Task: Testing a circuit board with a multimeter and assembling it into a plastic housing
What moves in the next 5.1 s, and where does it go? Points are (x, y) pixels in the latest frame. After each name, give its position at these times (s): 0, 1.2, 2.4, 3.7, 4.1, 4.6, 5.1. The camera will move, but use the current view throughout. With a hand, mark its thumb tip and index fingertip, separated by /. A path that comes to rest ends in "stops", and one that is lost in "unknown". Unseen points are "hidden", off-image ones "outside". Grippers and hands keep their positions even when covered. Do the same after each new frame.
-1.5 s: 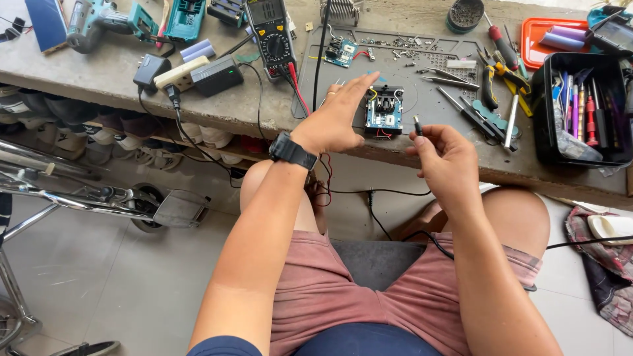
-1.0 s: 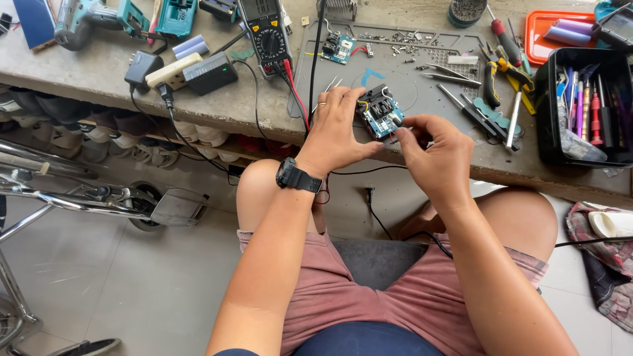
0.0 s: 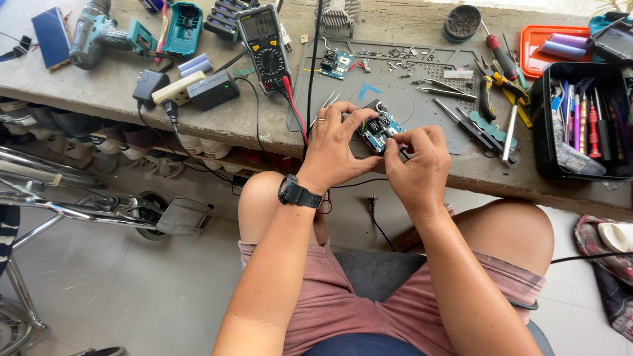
battery pack with blue circuit board: (379, 130) (377, 130) (379, 128) (377, 130) (368, 137) stops
thin black charger cable with barrel plug: (341, 186) (333, 194) (335, 196) (333, 204) (326, 207) (288, 175) (280, 168)
left hand: (379, 160)/(376, 114) (380, 160)/(374, 114) (373, 159)/(378, 116) (375, 158)/(379, 112) (246, 130)/(246, 124) (273, 141)/(276, 139) (265, 135)/(262, 130)
right hand: (394, 140)/(396, 140) (384, 139)/(398, 131) (385, 136)/(394, 144) (382, 133)/(394, 140) (401, 138)/(414, 129) (314, 197)/(312, 179) (283, 191)/(271, 179)

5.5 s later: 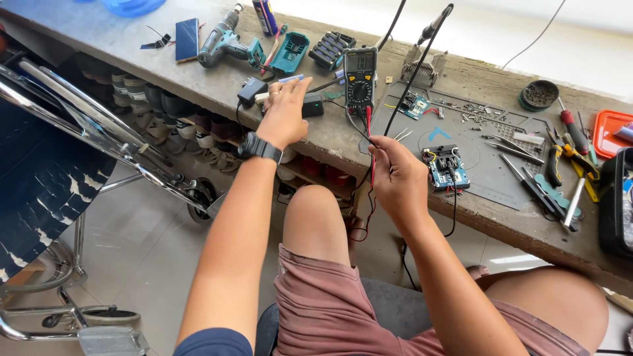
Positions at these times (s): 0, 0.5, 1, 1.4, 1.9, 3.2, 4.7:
thin black charger cable with barrel plug: (372, 142) (380, 151) (387, 150) (411, 159) (413, 168) (420, 147) (407, 189)
left hand: (306, 123)/(309, 81) (298, 115)/(309, 85) (286, 112)/(314, 87) (298, 118)/(307, 84) (398, 181)/(407, 177) (424, 146)/(421, 139) (414, 189)/(409, 185)
right hand: (378, 149)/(370, 140) (379, 159)/(382, 150) (393, 162)/(387, 153) (410, 164)/(414, 148) (422, 166)/(419, 158) (418, 218)/(413, 197) (410, 230)/(405, 217)

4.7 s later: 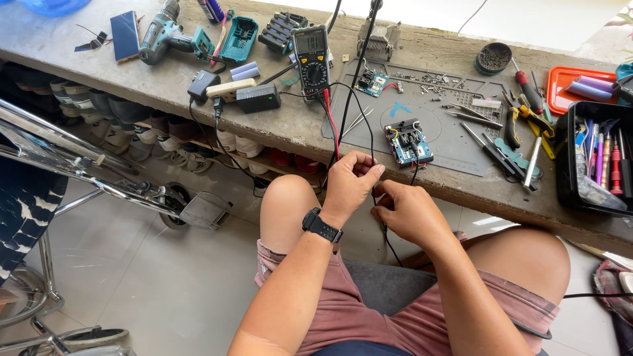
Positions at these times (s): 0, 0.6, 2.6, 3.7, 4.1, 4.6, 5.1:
thin black charger cable with barrel plug: (373, 168) (373, 168) (350, 159) (335, 147) stops
left hand: (381, 167)/(375, 163) (380, 166)/(376, 161) (354, 152)/(344, 138) (395, 168)/(390, 157) stops
right hand: (381, 208)/(374, 196) (372, 208)/(372, 195) (470, 291)/(466, 296) (443, 161)/(440, 145) stops

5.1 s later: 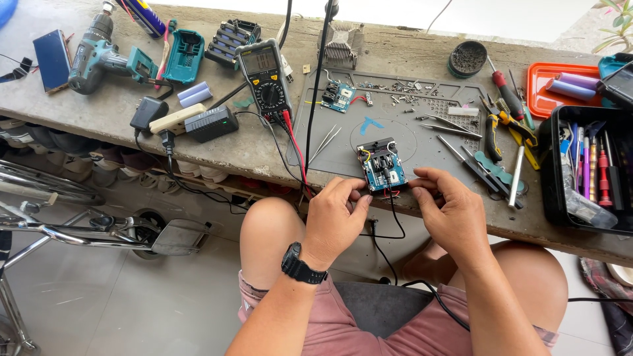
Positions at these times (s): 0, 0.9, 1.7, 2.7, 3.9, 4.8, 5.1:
left hand: (367, 198)/(364, 186) (367, 198)/(365, 186) (368, 198)/(366, 186) (368, 199)/(366, 187) (368, 202)/(363, 171) stops
right hand: (417, 189)/(415, 173) (415, 189)/(414, 174) (415, 190)/(414, 174) (417, 181)/(404, 165) (416, 181)/(404, 165) (416, 188)/(408, 178) (414, 189)/(408, 180)

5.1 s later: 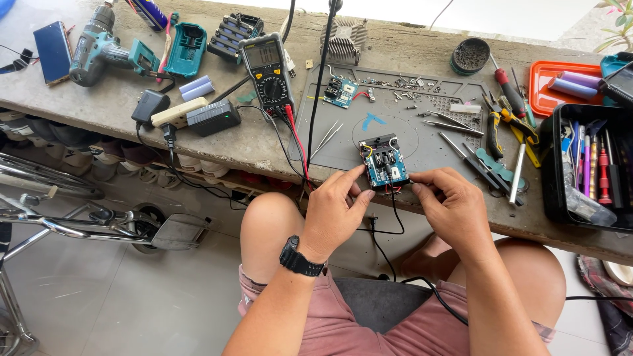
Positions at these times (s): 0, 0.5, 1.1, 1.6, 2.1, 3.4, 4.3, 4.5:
thin black charger cable with barrel plug: (303, 176) (303, 176) (303, 176) (303, 176) (303, 176) (303, 176) (349, 224) (350, 225)
left hand: (370, 192)/(364, 168) (364, 189)/(361, 177) (361, 186)/(364, 177) (361, 185)/(363, 180) (361, 186)/(364, 181) (374, 193)/(376, 190) (384, 149)/(365, 119) (389, 152)/(367, 120)
right hand: (416, 185)/(410, 177) (414, 188)/(408, 181) (408, 191)/(404, 185) (406, 188)/(403, 183) (405, 188)/(403, 185) (416, 183)/(417, 179) (387, 171)/(404, 168) (390, 171)/(404, 173)

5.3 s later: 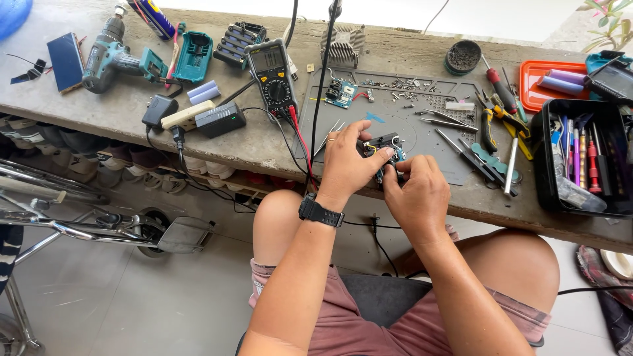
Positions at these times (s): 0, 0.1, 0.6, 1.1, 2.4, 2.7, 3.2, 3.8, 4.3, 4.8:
battery pack with blue circuit board: (385, 156) (385, 156) (385, 154) (386, 156) (388, 158) (387, 157) (390, 157) (369, 161) (382, 159) (384, 155)
thin black charger cable with barrel plug: (352, 223) (352, 223) (351, 227) (350, 246) (281, 164) stops
left hand: (389, 155)/(370, 126) (389, 155)/(370, 126) (389, 153)/(369, 125) (388, 152)/(369, 125) (350, 152)/(351, 135) (350, 153)/(353, 134) (380, 164)/(375, 138) (363, 158)/(358, 137) (372, 156)/(364, 140) (391, 166)/(374, 144)
right hand: (391, 168)/(401, 171) (392, 168)/(401, 172) (392, 169)/(400, 173) (396, 174)/(403, 181) (401, 180)/(434, 149) (377, 177)/(414, 137) (408, 179)/(426, 140) (383, 190)/(400, 148) (403, 180)/(410, 150) (405, 174)/(412, 149)

